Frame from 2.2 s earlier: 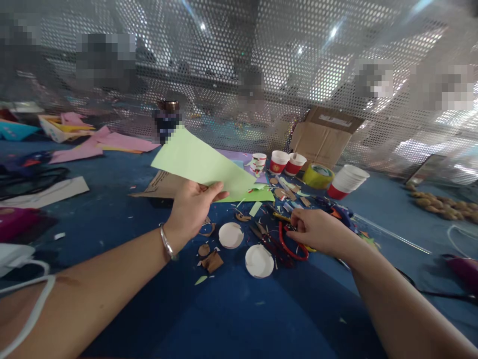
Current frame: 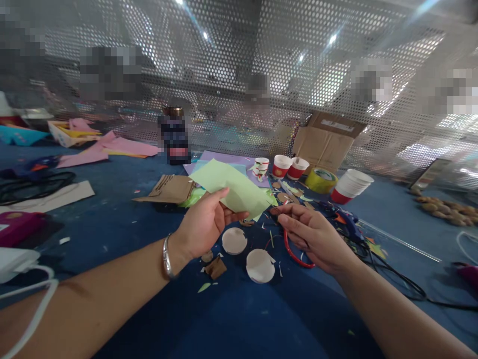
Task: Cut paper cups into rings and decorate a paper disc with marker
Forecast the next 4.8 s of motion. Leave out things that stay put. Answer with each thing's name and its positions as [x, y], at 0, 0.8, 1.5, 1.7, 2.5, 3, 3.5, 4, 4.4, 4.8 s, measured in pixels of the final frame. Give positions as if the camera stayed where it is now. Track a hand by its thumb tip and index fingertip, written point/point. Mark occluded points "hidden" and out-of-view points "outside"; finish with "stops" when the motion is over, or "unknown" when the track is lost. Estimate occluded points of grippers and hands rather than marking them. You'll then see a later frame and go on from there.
light green paper sheet: [230, 187] [235, 191] [234, 194] [235, 196] [236, 198] [237, 199] [238, 201] [238, 202] [239, 202] [242, 205]
left hand: [231, 188]/[240, 186] [233, 191]/[247, 189] [250, 204]/[250, 204] [252, 207]/[250, 207] [259, 217]/[245, 218] [260, 218]/[252, 216] [261, 221]/[254, 220] [263, 221]/[257, 220] [265, 221]/[259, 222] [268, 221]/[264, 220]
right hand: [278, 214]/[273, 214] [280, 216]/[275, 215] [279, 218]/[274, 218] [278, 218]/[274, 217] [278, 219]/[276, 221] stops

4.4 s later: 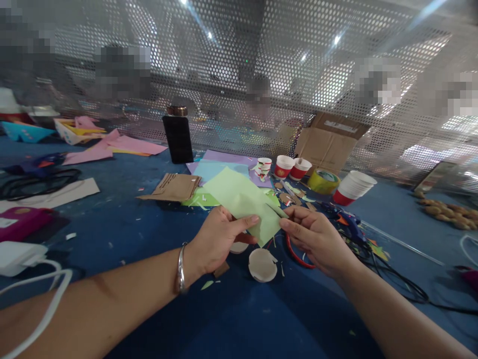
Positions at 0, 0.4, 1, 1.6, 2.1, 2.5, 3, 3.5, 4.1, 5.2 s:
light green paper sheet: [243, 201] [245, 205] [248, 206] [250, 212] [249, 207] [249, 207] [244, 206] [245, 211] stops
left hand: [268, 220]/[262, 221] [271, 220]/[267, 220] [272, 223]/[269, 215] [272, 226]/[271, 217] [261, 208]/[263, 213] [256, 199]/[252, 206] [263, 211]/[255, 205] [266, 214]/[258, 210] [268, 215]/[260, 210] [270, 220]/[262, 207]

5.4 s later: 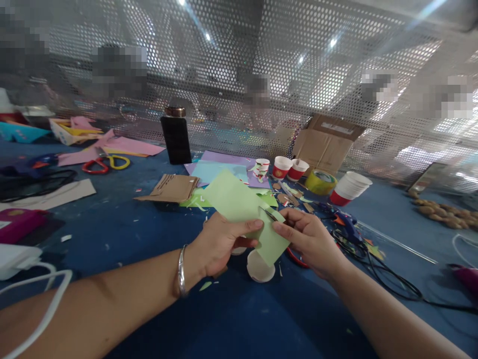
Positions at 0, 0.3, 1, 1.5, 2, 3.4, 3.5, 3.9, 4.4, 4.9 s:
light green paper sheet: [246, 211] [249, 213] [250, 214] [250, 214] [250, 216] [254, 221] [255, 220] [255, 218] [257, 226] [258, 229]
left hand: [270, 222]/[261, 210] [271, 223]/[263, 208] [271, 223]/[266, 213] [262, 208]/[262, 208] [266, 212]/[263, 208] [269, 216]/[266, 213] [266, 213]/[265, 214] [258, 204]/[253, 205] [261, 210]/[254, 208] [263, 213]/[256, 211]

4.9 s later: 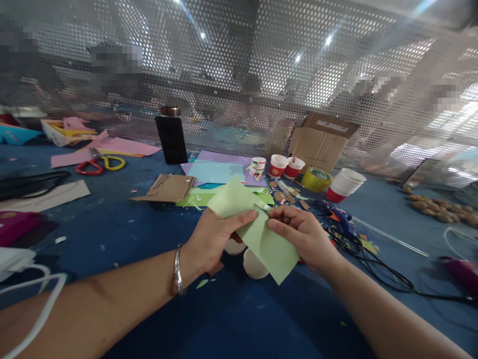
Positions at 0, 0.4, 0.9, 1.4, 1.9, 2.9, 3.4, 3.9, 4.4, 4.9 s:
left hand: [258, 211]/[251, 209] [259, 212]/[252, 209] [256, 207]/[251, 208] [256, 209]/[252, 208] [259, 210]/[255, 208] [259, 210]/[254, 212] [249, 203]/[248, 206] [257, 210]/[254, 209] stops

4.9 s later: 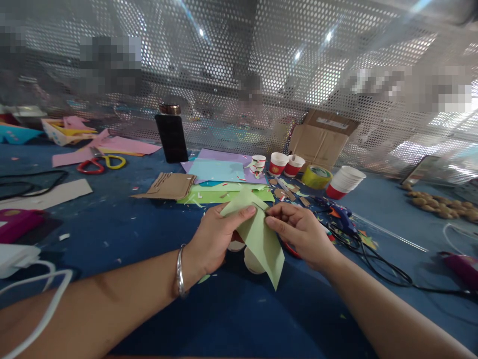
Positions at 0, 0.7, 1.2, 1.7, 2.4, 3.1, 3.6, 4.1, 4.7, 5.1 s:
light green paper sheet: [256, 230] [261, 240] [263, 249] [269, 253] [273, 261] [279, 270] [284, 276] [240, 263] [205, 252] [200, 262]
left hand: [259, 207]/[256, 207] [263, 212]/[260, 215] [267, 216]/[264, 219] [260, 209]/[260, 225] [263, 215]/[262, 231] [267, 218]/[265, 240] [268, 227]/[266, 237] unknown
right hand: [265, 219]/[266, 221] [262, 222]/[265, 223] [262, 221]/[266, 227] [262, 221]/[269, 228] [263, 220]/[273, 232] [262, 219]/[274, 236] [263, 217]/[276, 235] [277, 206]/[285, 221] [269, 217]/[289, 225] [267, 220]/[286, 226]

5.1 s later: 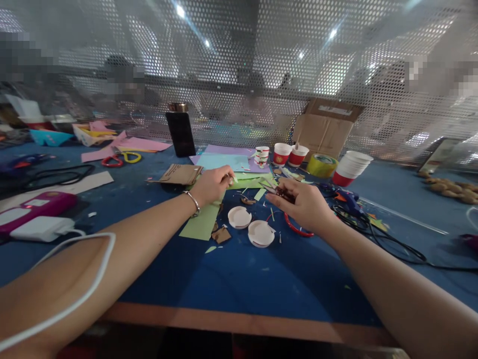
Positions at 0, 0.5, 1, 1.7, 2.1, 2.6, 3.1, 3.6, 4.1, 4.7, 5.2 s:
red-handled scissors: [291, 209] [274, 209] hidden hidden [288, 220] stops
narrow light green paper strip: [245, 177] [240, 172] [246, 154] [250, 185] [258, 206] [263, 199] [267, 191] [266, 192] [268, 191] [264, 196] [264, 195]
left hand: [234, 179]/[235, 181] [239, 169]/[235, 178] [266, 189]/[260, 196] [259, 200]/[251, 212] [261, 221]/[266, 229] [267, 203]/[264, 212] [271, 214]/[260, 219] [267, 214]/[260, 214] [269, 210]/[260, 210] [268, 217]/[262, 216] [268, 221]/[264, 216]
right hand: [268, 196]/[286, 202] [266, 214]/[276, 211] [268, 203]/[257, 202] [264, 197]/[259, 198] [263, 195]/[266, 197] [268, 189]/[274, 183] [271, 189]/[274, 176] [269, 189]/[273, 179] [267, 194]/[270, 182] [263, 197]/[267, 186] [262, 200]/[267, 187]

